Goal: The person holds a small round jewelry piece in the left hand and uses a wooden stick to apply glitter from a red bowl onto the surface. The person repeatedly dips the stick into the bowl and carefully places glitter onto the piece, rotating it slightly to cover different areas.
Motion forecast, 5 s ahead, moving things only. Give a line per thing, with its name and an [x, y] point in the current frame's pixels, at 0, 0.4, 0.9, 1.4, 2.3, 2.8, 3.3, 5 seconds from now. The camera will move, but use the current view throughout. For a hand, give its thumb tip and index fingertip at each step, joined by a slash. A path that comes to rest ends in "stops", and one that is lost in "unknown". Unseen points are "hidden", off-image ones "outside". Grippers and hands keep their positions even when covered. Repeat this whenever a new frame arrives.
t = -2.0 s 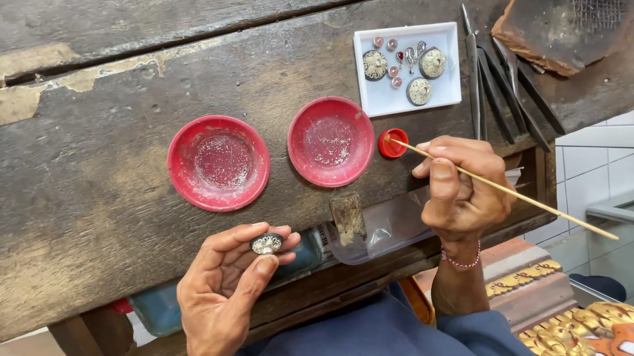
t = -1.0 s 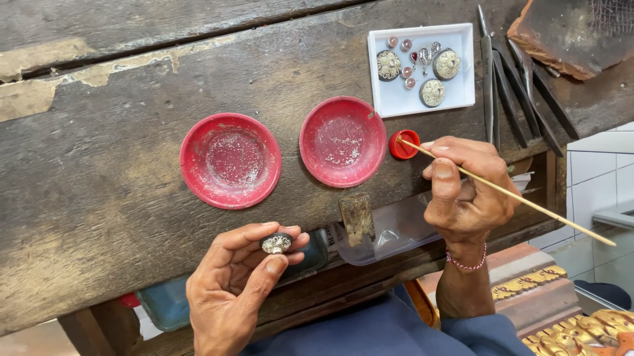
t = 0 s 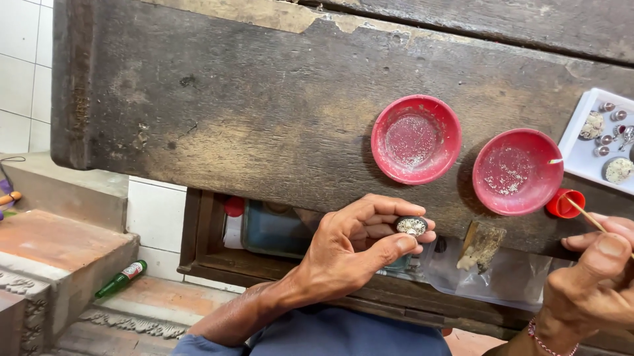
long thin wooden stick: [624, 247] [626, 249] [620, 236] [602, 270] [548, 293] [547, 298] [535, 305] hidden
right hand: [624, 238]/[599, 230] [623, 236]/[599, 230] outside/[606, 233] [607, 281]/[588, 257] [490, 256]/[487, 248] [483, 253]/[477, 246] [479, 257]/[475, 254] unknown

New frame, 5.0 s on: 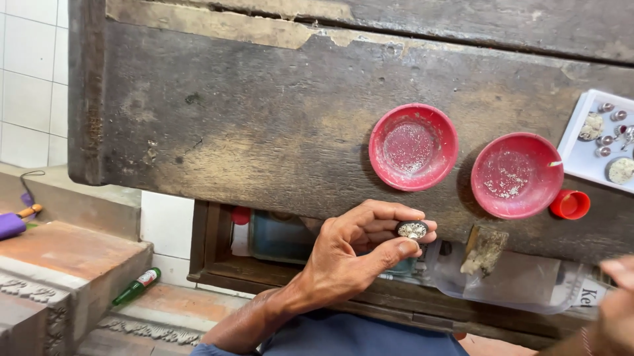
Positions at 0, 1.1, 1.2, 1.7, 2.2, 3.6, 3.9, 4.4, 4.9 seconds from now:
small round ornate silver jewelry piece: [412, 229] [417, 228] [417, 227] [402, 233] [399, 233] [410, 223] [407, 214] [403, 208] [404, 208]
long thin wooden stick: hidden outside outside outside outside [628, 248] [592, 262] [538, 250] [537, 266]
left hand: [412, 246]/[418, 219] [418, 243]/[420, 216] [418, 243]/[421, 215] [399, 248]/[403, 218] [395, 250]/[399, 218] [413, 242]/[417, 212] [409, 233]/[414, 201] [407, 231]/[409, 196] [408, 230]/[410, 196]

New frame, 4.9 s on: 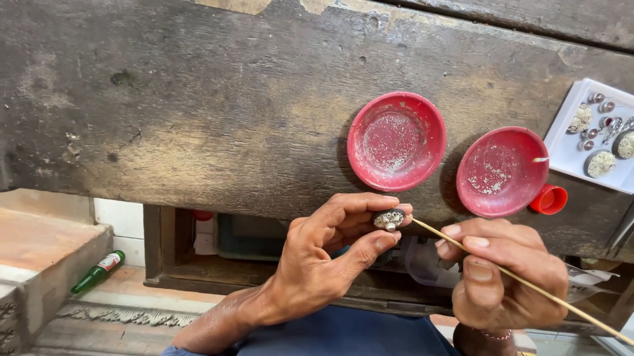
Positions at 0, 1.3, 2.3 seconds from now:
long thin wooden stick: [524, 281] [514, 285] [508, 288]
right hand: [481, 254]/[476, 243] [477, 260]/[476, 250] [462, 257]/[458, 249]

